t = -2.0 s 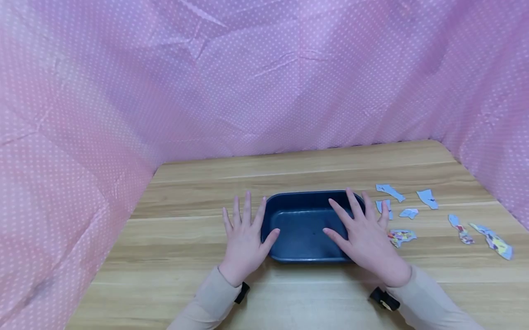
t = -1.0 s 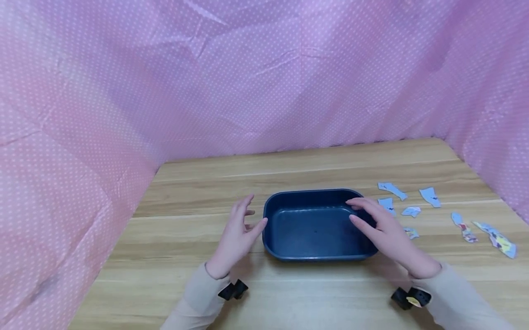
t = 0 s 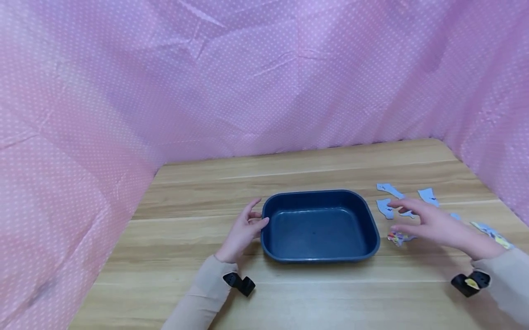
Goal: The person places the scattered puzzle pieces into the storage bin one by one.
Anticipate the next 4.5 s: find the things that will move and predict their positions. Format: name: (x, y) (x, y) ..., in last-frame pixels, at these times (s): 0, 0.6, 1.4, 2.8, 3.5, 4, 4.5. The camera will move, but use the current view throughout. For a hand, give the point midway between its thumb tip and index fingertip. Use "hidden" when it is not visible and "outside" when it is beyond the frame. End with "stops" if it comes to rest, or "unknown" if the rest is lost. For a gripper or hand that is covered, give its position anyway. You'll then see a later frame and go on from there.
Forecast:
colorful cartoon-patterned puzzle piece: (400, 237) (400, 237) (400, 237) (395, 236) (401, 234) (394, 212) (362, 195)
right hand: (392, 217) (396, 229) (393, 234) (392, 240) (398, 233) (397, 207) (365, 183)

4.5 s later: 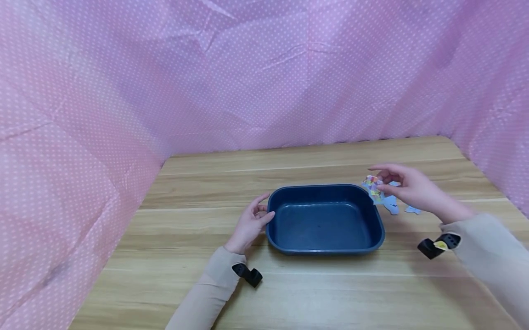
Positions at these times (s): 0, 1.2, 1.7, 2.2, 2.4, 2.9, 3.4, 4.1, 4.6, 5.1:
colorful cartoon-patterned puzzle piece: (374, 188) (303, 186) (292, 191) (288, 200) (287, 207) (287, 211) (290, 212) (290, 215) stops
right hand: (373, 179) (304, 180) (290, 186) (286, 197) (284, 203) (283, 207) (287, 208) stops

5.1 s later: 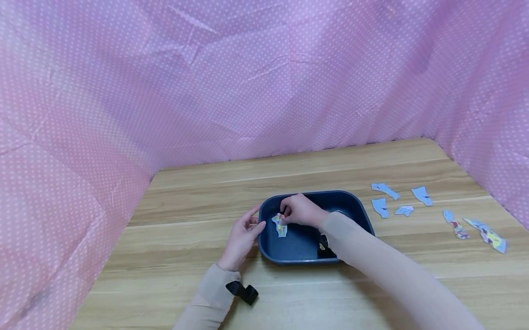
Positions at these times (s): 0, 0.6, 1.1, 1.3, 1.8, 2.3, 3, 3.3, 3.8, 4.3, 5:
right hand: (279, 221) (278, 217) (276, 210) (278, 203) (301, 182) (335, 183) (368, 193) (373, 202) (376, 210) stops

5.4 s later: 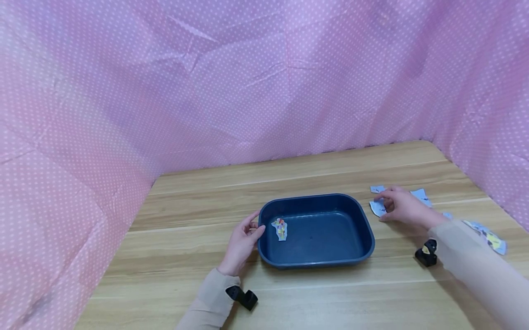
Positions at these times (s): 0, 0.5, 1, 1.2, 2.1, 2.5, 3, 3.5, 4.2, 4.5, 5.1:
wide light blue puzzle piece: (378, 209) (380, 210) (380, 209) (381, 210) (379, 209) (379, 204) (369, 190) (339, 185) (307, 192) (301, 194) (296, 198)
right hand: (377, 212) (380, 207) (381, 205) (381, 206) (381, 203) (381, 198) (371, 185) (342, 180) (309, 187) (304, 188) (298, 192)

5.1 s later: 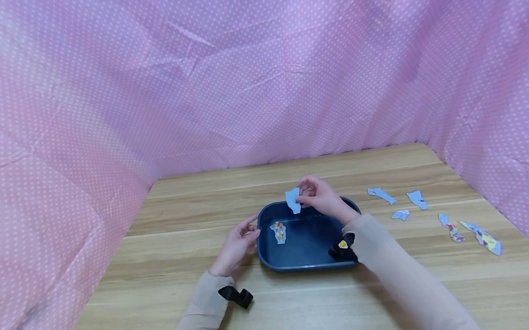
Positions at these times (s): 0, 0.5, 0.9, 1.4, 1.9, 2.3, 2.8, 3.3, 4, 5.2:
wide light blue puzzle piece: (293, 200) (293, 213) (291, 220) (292, 223) (294, 224) (298, 227) stops
right hand: (296, 194) (294, 208) (290, 216) (291, 219) (292, 221) (296, 222) (297, 223) (296, 226) (295, 224) (294, 207)

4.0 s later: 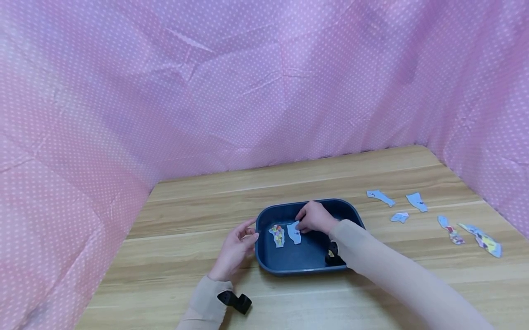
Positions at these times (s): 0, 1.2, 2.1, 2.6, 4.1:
right hand: (294, 227) (293, 210) (334, 189) (365, 194) (397, 215)

